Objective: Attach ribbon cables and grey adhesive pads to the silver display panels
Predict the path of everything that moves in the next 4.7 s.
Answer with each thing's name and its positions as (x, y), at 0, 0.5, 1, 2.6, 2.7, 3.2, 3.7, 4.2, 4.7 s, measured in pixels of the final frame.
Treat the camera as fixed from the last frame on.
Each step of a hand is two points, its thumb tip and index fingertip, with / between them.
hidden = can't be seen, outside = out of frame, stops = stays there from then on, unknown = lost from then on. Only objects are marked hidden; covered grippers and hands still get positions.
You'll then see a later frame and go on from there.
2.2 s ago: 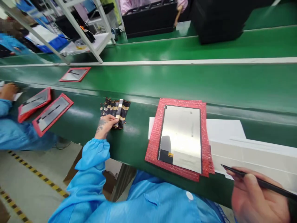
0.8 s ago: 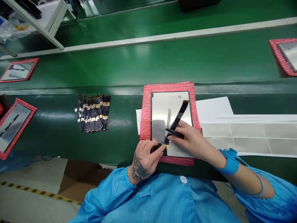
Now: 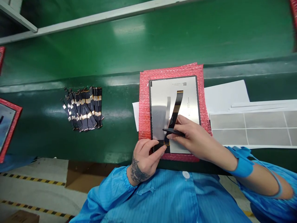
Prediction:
black tweezers: (174, 131) (173, 132) (172, 132) hidden hidden hidden hidden outside outside
black ribbon cable: (175, 116) (175, 116) (172, 115) (115, 38) (108, 29) (109, 25) (72, 4) stops
silver display panel on red bubble wrap: (174, 115) (174, 115) (174, 115) (119, 48) (113, 38) (114, 27) (75, 5) stops
silver display panel on red bubble wrap: (288, 26) (288, 26) (288, 26) hidden hidden hidden (294, 40) (174, 119) (176, 121)
left hand: (159, 151)/(165, 146) (159, 151)/(166, 147) (166, 154)/(168, 143) (86, 11)/(91, 12) (81, 1)/(86, 8) (102, 17)/(102, 19) (265, 36)/(267, 46) (169, 133)/(164, 123) (221, 129)/(220, 122)

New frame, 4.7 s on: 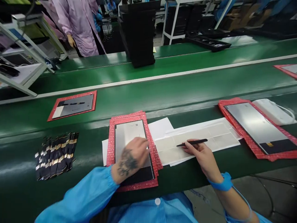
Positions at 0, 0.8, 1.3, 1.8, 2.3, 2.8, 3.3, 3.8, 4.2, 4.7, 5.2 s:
black tweezers: (193, 142) (190, 139) (188, 139) (179, 141) (157, 158) (166, 170) (168, 174) stops
grey adhesive pad: hidden (172, 152) (166, 146) (142, 151) (132, 161) (136, 170) (141, 172) stops
left hand: (150, 149)/(152, 145) (174, 156)/(178, 136) (176, 160)/(181, 153) unknown
right hand: (185, 142)/(186, 141) (182, 138)/(185, 140) (178, 138)/(183, 138) (162, 141)/(171, 138) (143, 158)/(152, 155) (155, 169)/(161, 167) (160, 172)/(164, 171) stops

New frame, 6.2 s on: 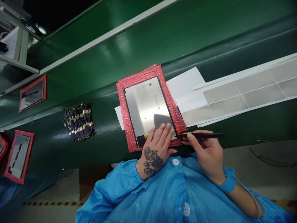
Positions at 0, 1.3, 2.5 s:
black tweezers: (201, 135) (194, 116) (152, 131)
grey adhesive pad: (165, 133) (153, 138) (153, 138)
black ribbon cable: hidden (83, 118) (132, 120)
left hand: (177, 149)/(173, 131) (89, 127)/(83, 127) (134, 131)/(134, 135)
right hand: (186, 133)/(191, 132) (183, 113)/(181, 109) (136, 136)/(143, 141)

